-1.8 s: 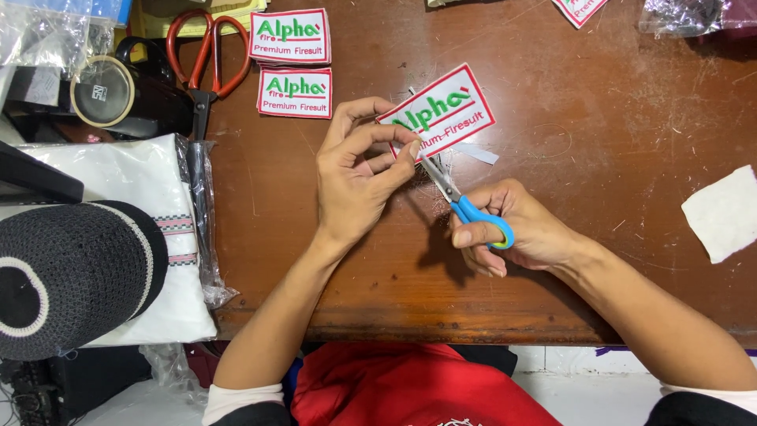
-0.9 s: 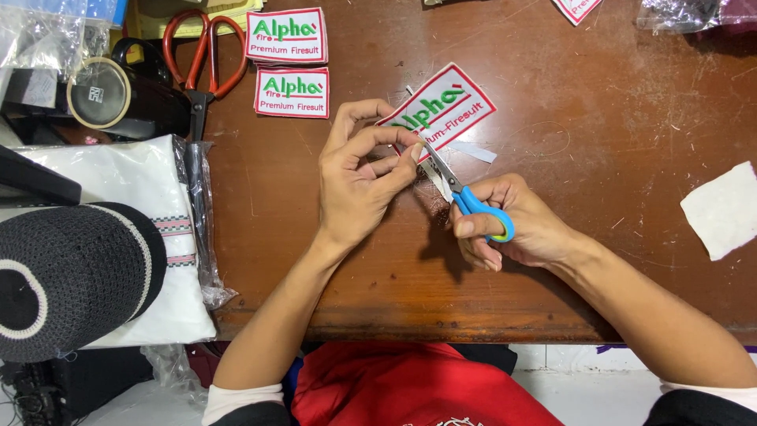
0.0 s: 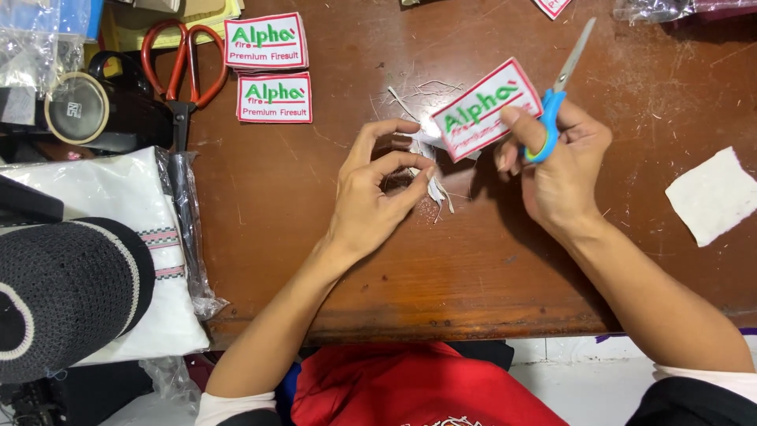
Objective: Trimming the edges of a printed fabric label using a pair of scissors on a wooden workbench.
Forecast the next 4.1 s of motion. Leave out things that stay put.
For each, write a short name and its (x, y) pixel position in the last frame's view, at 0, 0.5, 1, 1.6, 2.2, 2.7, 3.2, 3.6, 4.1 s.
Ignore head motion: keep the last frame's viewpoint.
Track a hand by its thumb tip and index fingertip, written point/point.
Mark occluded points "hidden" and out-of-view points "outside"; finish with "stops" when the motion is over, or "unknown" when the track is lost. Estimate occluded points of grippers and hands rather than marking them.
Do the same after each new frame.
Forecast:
white Alpha fabric label with red border: (487, 110) (474, 123) (417, 131) (391, 123) (397, 128) (391, 120) (381, 115) (412, 133) (419, 141)
blue-handled scissors: (554, 99) (542, 105) (500, 136) (450, 193) (452, 190) (450, 187) (442, 211) (485, 146) (478, 168)
left hand: (430, 171)/(429, 163) (410, 174)/(403, 131) (407, 157)/(388, 113) (401, 151)/(389, 125) (401, 153)/(393, 130) (403, 146)/(386, 121) (396, 142)/(375, 117) (425, 163)/(392, 118) (432, 171)/(430, 153)
right hand: (500, 107)/(513, 123) (486, 119)/(505, 136) (458, 158)/(469, 164) (434, 236)/(451, 233) (438, 227)/(447, 227) (432, 224)/(437, 222) (432, 261)/(441, 247) (447, 168)/(451, 162) (446, 175)/(457, 168)

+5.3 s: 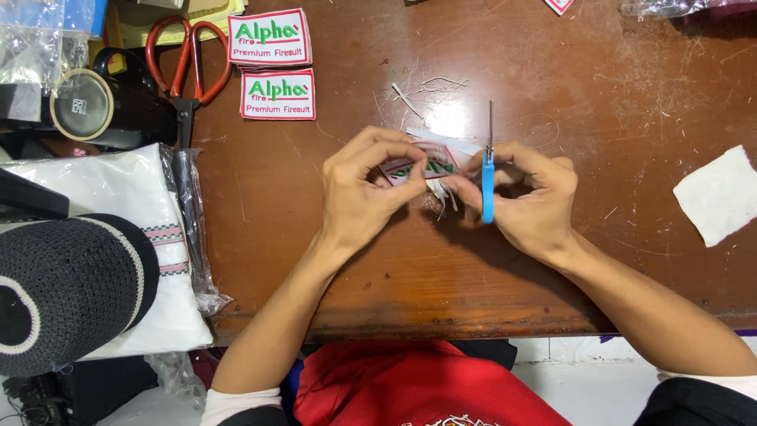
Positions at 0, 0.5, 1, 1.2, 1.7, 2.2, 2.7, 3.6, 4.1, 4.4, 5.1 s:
white Alpha fabric label with red border: (420, 163) (406, 145) (407, 145) (409, 143) (407, 144) (406, 138) (467, 130) (422, 135) (429, 137) (430, 134) (439, 134)
blue-handled scissors: (488, 164) (447, 195) (449, 194) (449, 191) (448, 192) (467, 176) (533, 113) (457, 189) stops
left hand: (425, 165)/(420, 158) (400, 145)/(397, 136) (400, 145)/(399, 135) (402, 148)/(400, 137) (401, 149)/(399, 139) (401, 148)/(397, 136) (410, 148)/(410, 148) (415, 149)/(404, 124) (415, 152)/(407, 127) (418, 151)/(410, 126) (428, 151)/(411, 129)
right hand: (449, 178)/(461, 167) (426, 233)/(439, 230) (429, 230)/(438, 227) (431, 226)/(439, 223) (427, 230)/(438, 229) (432, 205)/(443, 203) (490, 124)/(501, 129) (436, 231)/(445, 211) (437, 226)/(447, 221) (435, 222)/(441, 220) (433, 225)/(431, 219)

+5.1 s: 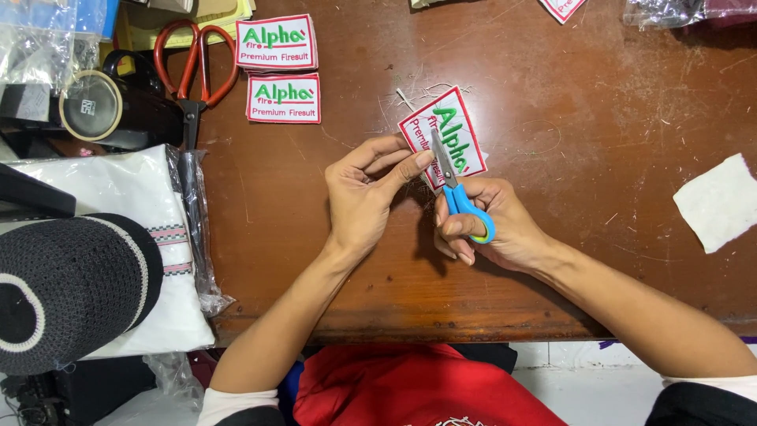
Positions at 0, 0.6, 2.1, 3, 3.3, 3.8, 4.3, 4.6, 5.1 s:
white Alpha fabric label with red border: (442, 138) (440, 147) (440, 154) (447, 163) stops
blue-handled scissors: (455, 192) (450, 196) (488, 181) (493, 164) (483, 179) (488, 170) stops
left hand: (432, 156)/(415, 133) (425, 156)/(414, 136) (431, 161)/(419, 140) (431, 158)/(423, 143) (428, 160)/(432, 156) (423, 163)/(422, 161) (425, 170)/(416, 162) (422, 171)/(415, 163) (425, 177)/(415, 147)
right hand: (436, 228)/(434, 223) (429, 231)/(437, 222) (451, 220)/(459, 203) (458, 177)/(465, 174) (449, 187)/(457, 184) (455, 177)/(463, 176) (460, 174)/(467, 173) stops

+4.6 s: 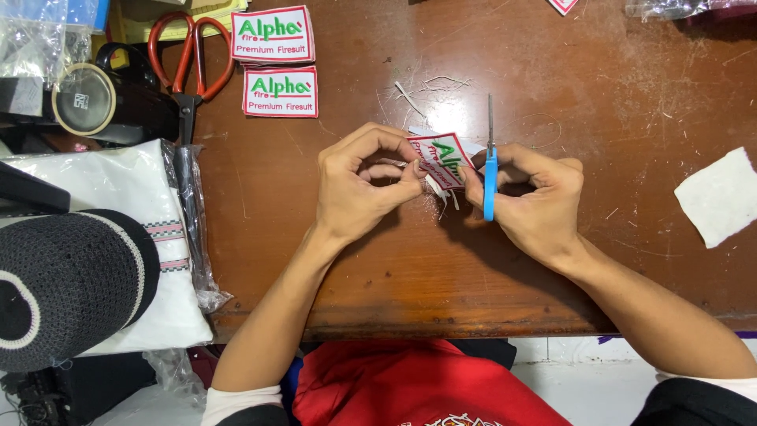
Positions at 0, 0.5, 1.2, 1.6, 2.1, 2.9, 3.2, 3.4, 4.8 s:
white Alpha fabric label with red border: (440, 161) (444, 159) (440, 163) (438, 164) (420, 135) (436, 141) (436, 141) (431, 132) (456, 130)
blue-handled scissors: (491, 162) (493, 161) (483, 171) (485, 167) (455, 204) (452, 191) (451, 190) (448, 197) (522, 134)
left hand: (421, 165)/(414, 157) (424, 171)/(414, 140) (426, 156)/(429, 158) (429, 161)/(423, 161) (398, 138)/(394, 131) (407, 146)/(406, 140) (406, 145)/(406, 140) (401, 142)/(400, 137) (424, 149)/(415, 127)
right hand: (459, 169)/(466, 170) (464, 167)/(469, 168) (454, 178)/(462, 180) (452, 174)/(462, 176) (432, 246)/(448, 226) (432, 231)/(444, 225) (430, 230)/(444, 224) (430, 237)/(444, 226) (478, 148)/(495, 159)

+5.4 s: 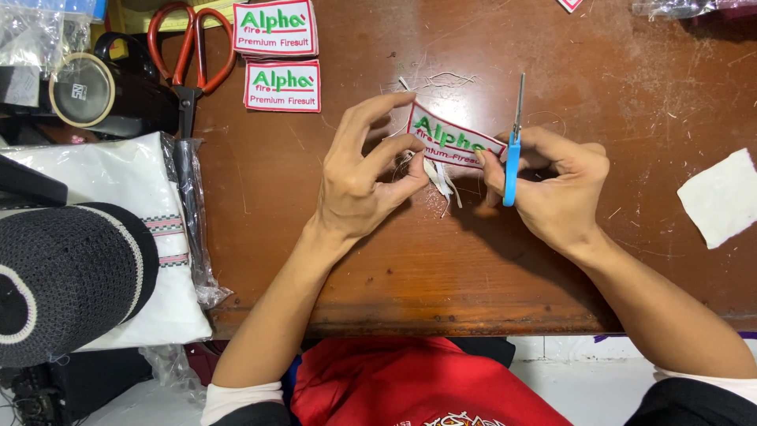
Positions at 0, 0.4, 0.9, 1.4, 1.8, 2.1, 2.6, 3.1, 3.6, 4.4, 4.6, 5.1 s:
white Alpha fabric label with red border: (454, 138) (452, 149) (431, 108) (433, 107) (435, 107) (434, 107) (415, 90) (486, 118) (477, 133) (476, 136) (480, 133) (516, 102)
blue-handled scissors: (515, 144) (519, 147) (496, 180) (451, 191) (452, 190) (452, 188) (467, 183) (534, 122) (522, 145) (521, 156) (529, 151) (568, 123)
left hand: (420, 152)/(418, 144) (424, 161)/(423, 151) (406, 141)/(403, 132) (410, 142)/(407, 131) (411, 143)/(407, 132) (409, 144)/(406, 132) (397, 134)/(393, 123) (433, 156)/(432, 152) (454, 166)/(453, 157) (452, 169)/(454, 168) (458, 179)/(457, 178) (441, 164)/(421, 181)
right hand: (475, 154)/(487, 154) (484, 149)/(496, 142) (446, 206)/(465, 186) (430, 229)/(442, 223) (432, 226)/(443, 223) (431, 224)/(444, 222) (434, 209)/(444, 199) (486, 135)/(498, 142) (469, 153)/(480, 159) (469, 164)/(480, 158) (475, 157)/(487, 158) (514, 130)/(528, 161)

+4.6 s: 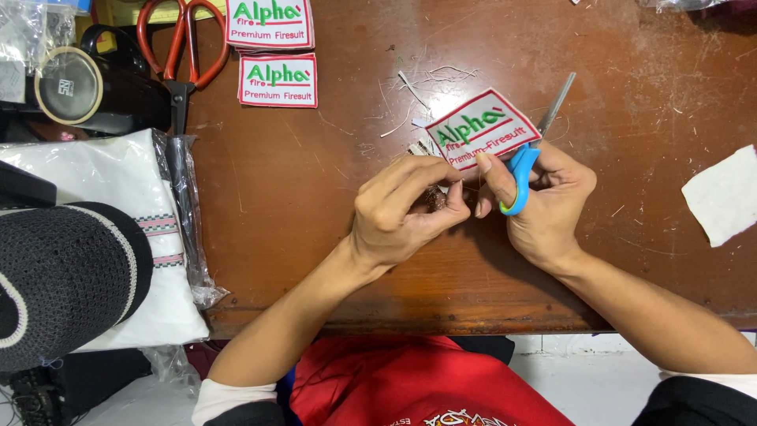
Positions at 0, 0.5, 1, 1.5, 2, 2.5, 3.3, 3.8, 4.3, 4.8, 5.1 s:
white Alpha fabric label with red border: (481, 130) (519, 98) (483, 125) (460, 149) (448, 172) (449, 176) (450, 176) (457, 163) (463, 153) (437, 125) (431, 131)
blue-handled scissors: (532, 149) (574, 120) (536, 135) (529, 119) (503, 160) (500, 165) (502, 161) (520, 144) (532, 133) (541, 125) (471, 191)
left hand: (459, 178)/(459, 178) (442, 163)/(421, 179) (432, 157)/(429, 110) (420, 153)/(429, 119) (429, 157)/(434, 143) (414, 147)/(427, 146) (425, 150)/(426, 154) (413, 150)/(414, 153) (406, 147)/(404, 129) (409, 137)/(388, 104) (410, 132)/(398, 94)
right hand: (477, 155)/(488, 156) (517, 127)/(531, 160) (481, 147)/(495, 163) (484, 139)/(496, 140) (463, 179)/(470, 184) (462, 183)/(472, 195) (462, 182)/(472, 192) (477, 161)/(487, 162) (486, 147)/(496, 147) (494, 147)/(500, 143) (455, 235)/(453, 216)

